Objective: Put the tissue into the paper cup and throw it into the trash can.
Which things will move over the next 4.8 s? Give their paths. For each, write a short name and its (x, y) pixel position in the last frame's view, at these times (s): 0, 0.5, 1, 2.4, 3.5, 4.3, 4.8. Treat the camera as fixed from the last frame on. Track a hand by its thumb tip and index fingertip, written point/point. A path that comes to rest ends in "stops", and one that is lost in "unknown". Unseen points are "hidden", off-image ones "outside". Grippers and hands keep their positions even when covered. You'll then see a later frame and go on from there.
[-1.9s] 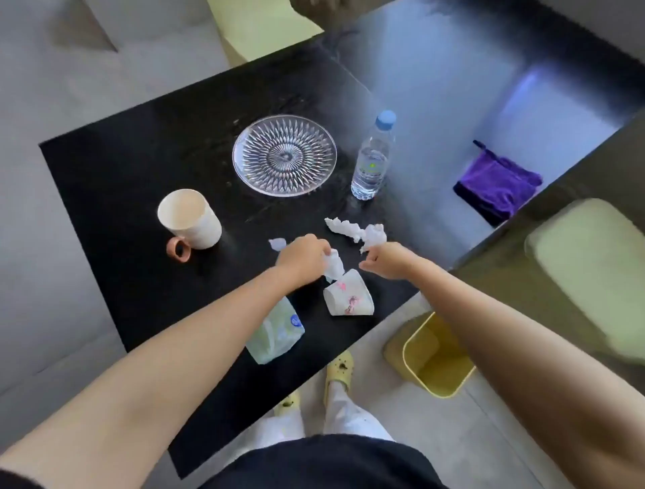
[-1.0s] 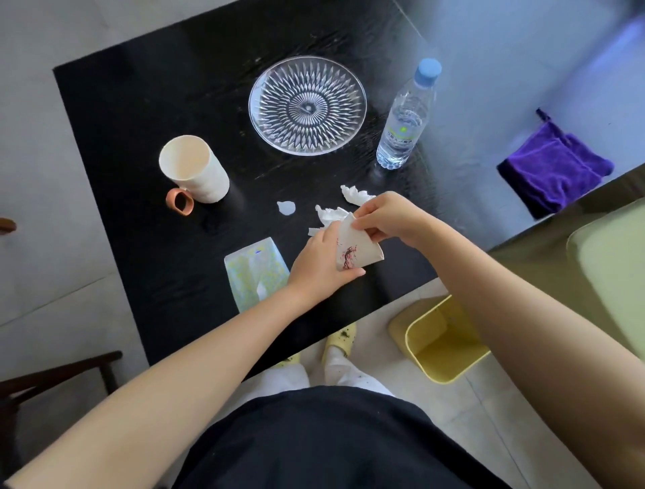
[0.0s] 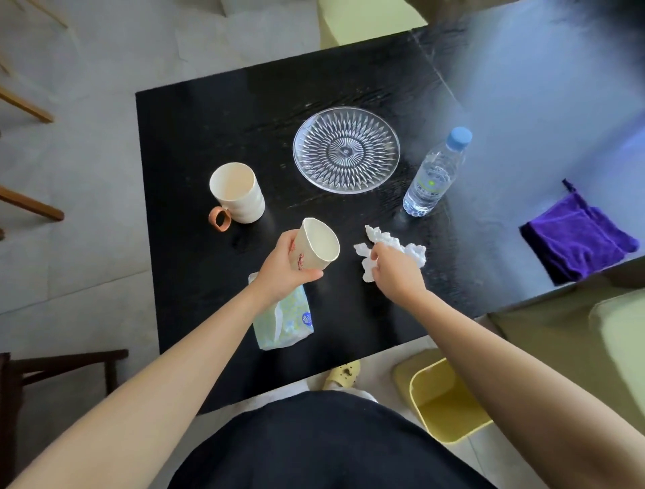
white paper cup with red print: (313, 247) (349, 205) (389, 174) (344, 230) (389, 231) (430, 223) (475, 276)
small crumpled white tissue: (371, 260) (391, 167) hidden hidden hidden hidden hidden
long twisted white tissue: (397, 245) (397, 245) (397, 245) (388, 240) (418, 233) hidden hidden
left hand: (320, 273)/(305, 235) (353, 237)/(344, 186) (392, 213)/(390, 159) (352, 257)/(343, 218) (396, 258)/(396, 217) (447, 254)/(447, 217) (494, 269)/(509, 268)
right hand: (384, 262)/(377, 251) (409, 161)/(396, 168) (411, 146)/(401, 149) (409, 244)/(403, 242) (441, 199)/(425, 203) (441, 219)/(444, 241) (502, 263)/(493, 258)

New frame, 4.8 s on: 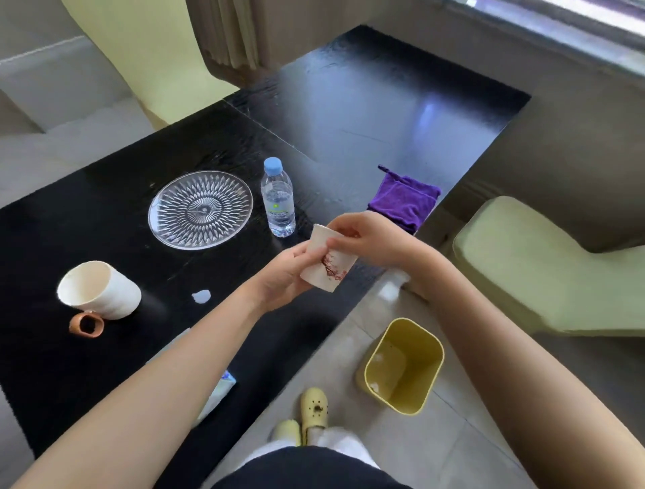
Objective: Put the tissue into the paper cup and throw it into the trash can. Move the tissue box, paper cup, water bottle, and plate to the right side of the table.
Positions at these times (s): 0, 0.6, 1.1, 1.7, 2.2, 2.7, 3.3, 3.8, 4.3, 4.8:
white paper cup with red print: (329, 259) (411, 293) (404, 349) (393, 366) (382, 367) (379, 372) (379, 372) (379, 372) hidden hidden
green soft tissue pack: (207, 385) (207, 385) (207, 385) (207, 385) (207, 385) (207, 385) (207, 385) (207, 385) (185, 380) (142, 368)
left hand: (326, 246)/(342, 242) (426, 297)/(418, 284) (367, 287)/(363, 264) (368, 287)/(364, 262) (368, 287)/(363, 262) (368, 289)/(363, 264) (350, 267)/(343, 251) (169, 308)/(169, 293) (159, 379)/(164, 386) (129, 360)/(131, 358)
right hand: (327, 240)/(324, 239) (417, 302)/(417, 296) (408, 355)/(415, 353) (389, 368)/(401, 370) (377, 364)/(395, 356) (400, 350)/(405, 337) (377, 259)/(384, 247) (216, 276)/(232, 276) (189, 355)/(204, 349) (148, 322)/(147, 322)

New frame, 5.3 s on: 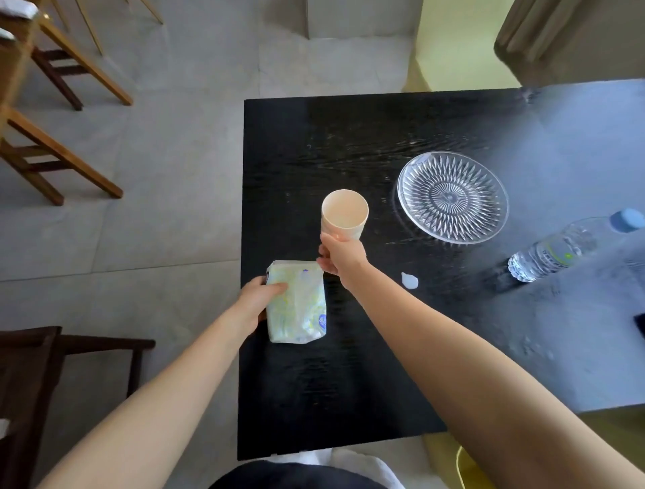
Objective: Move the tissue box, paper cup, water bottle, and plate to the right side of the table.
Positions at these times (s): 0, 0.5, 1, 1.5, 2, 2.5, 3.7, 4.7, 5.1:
green soft tissue pack: (296, 301) (308, 256) (468, 168) (609, 139) (605, 161) (585, 175) outside outside outside
cream mug with brown handle: (344, 217) (386, 193) (578, 102) outside outside (628, 167) (633, 158) stops
clear water bottle with blue cap: (568, 248) (568, 248) (568, 248) (568, 248) (568, 248) (568, 248) (568, 248) (629, 228) outside
left hand: (286, 285)/(280, 280) (302, 235)/(299, 237) (460, 150)/(464, 152) (609, 119)/(606, 125) (612, 144)/(603, 144) (589, 160)/(587, 159) (644, 225)/outside outside outside
right hand: (322, 236)/(322, 243) (403, 209)/(399, 230) (620, 121)/(603, 156) outside outside (644, 179)/(630, 193) outside outside outside

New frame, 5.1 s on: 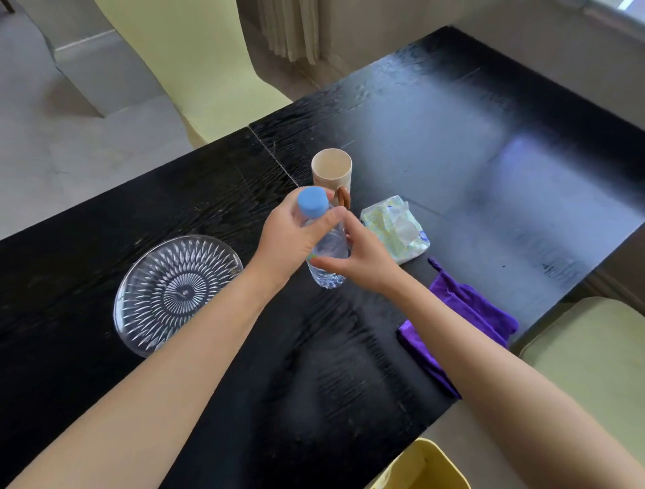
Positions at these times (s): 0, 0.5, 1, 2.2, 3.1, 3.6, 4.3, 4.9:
clear water bottle with blue cap: (324, 240) (285, 224) (264, 226) (426, 146) (402, 149) (392, 150) stops
clear patterned glass plate: (180, 294) (179, 296) (187, 291) (307, 145) (350, 132) (471, 168) (514, 232) (505, 231)
left hand: (343, 210)/(334, 191) (171, 318)/(153, 308) (148, 337)/(150, 333) (256, 175)/(262, 168) (290, 149)/(293, 141) (404, 169)/(406, 161) (421, 312)/(414, 294) (428, 352)/(442, 333)
right hand: (312, 257)/(318, 215) (266, 243)/(279, 211) (243, 244)/(257, 217) (407, 151)/(432, 132) (419, 131)/(425, 125) (553, 191)/(539, 186) (560, 274)/(555, 267) (526, 296)/(538, 290)

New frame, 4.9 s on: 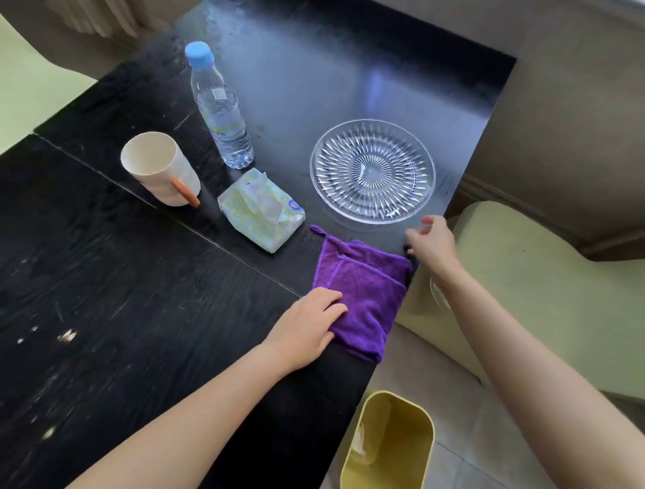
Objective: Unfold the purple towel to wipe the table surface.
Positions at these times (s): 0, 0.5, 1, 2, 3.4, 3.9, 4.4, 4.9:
purple towel: (360, 292) (363, 281) (261, 349) hidden hidden hidden hidden hidden
left hand: (334, 329)/(344, 302) (332, 289)/(339, 281) (220, 297)/(249, 312) unknown
right hand: (409, 231)/(418, 221) (357, 321)/(367, 303) (279, 235)/(266, 227) unknown

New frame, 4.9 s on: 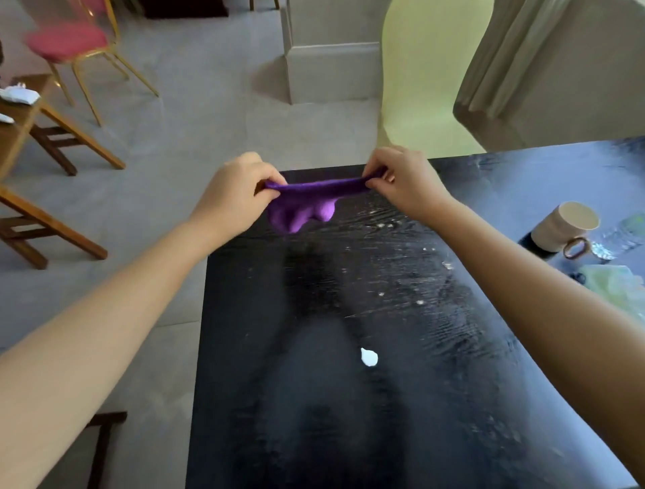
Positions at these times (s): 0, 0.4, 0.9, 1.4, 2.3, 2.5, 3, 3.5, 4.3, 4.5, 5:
purple towel: (310, 200) (324, 299) (314, 285) (311, 278) (421, 263) (449, 269) (471, 323) (377, 400) (401, 373) (442, 332) (343, 320)
left hand: (273, 190)/(281, 183) (300, 331)/(303, 328) (257, 275)/(251, 262) (263, 300)/(248, 282) (303, 348)/(278, 326) (311, 371)/(287, 347) (315, 401)/(293, 362) (308, 408)/(294, 373) (311, 406)/(294, 374) (310, 405)/(292, 374) (304, 426)/(287, 390)
right hand: (373, 181)/(368, 177) (368, 318)/(367, 313) (316, 285)/(314, 258) (295, 290)/(286, 266) (417, 278)/(409, 261) (451, 285)/(443, 267) (463, 335)/(463, 318) (359, 419)/(361, 388) (395, 386)/(388, 366) (433, 337)/(434, 320) (329, 324)/(329, 308)

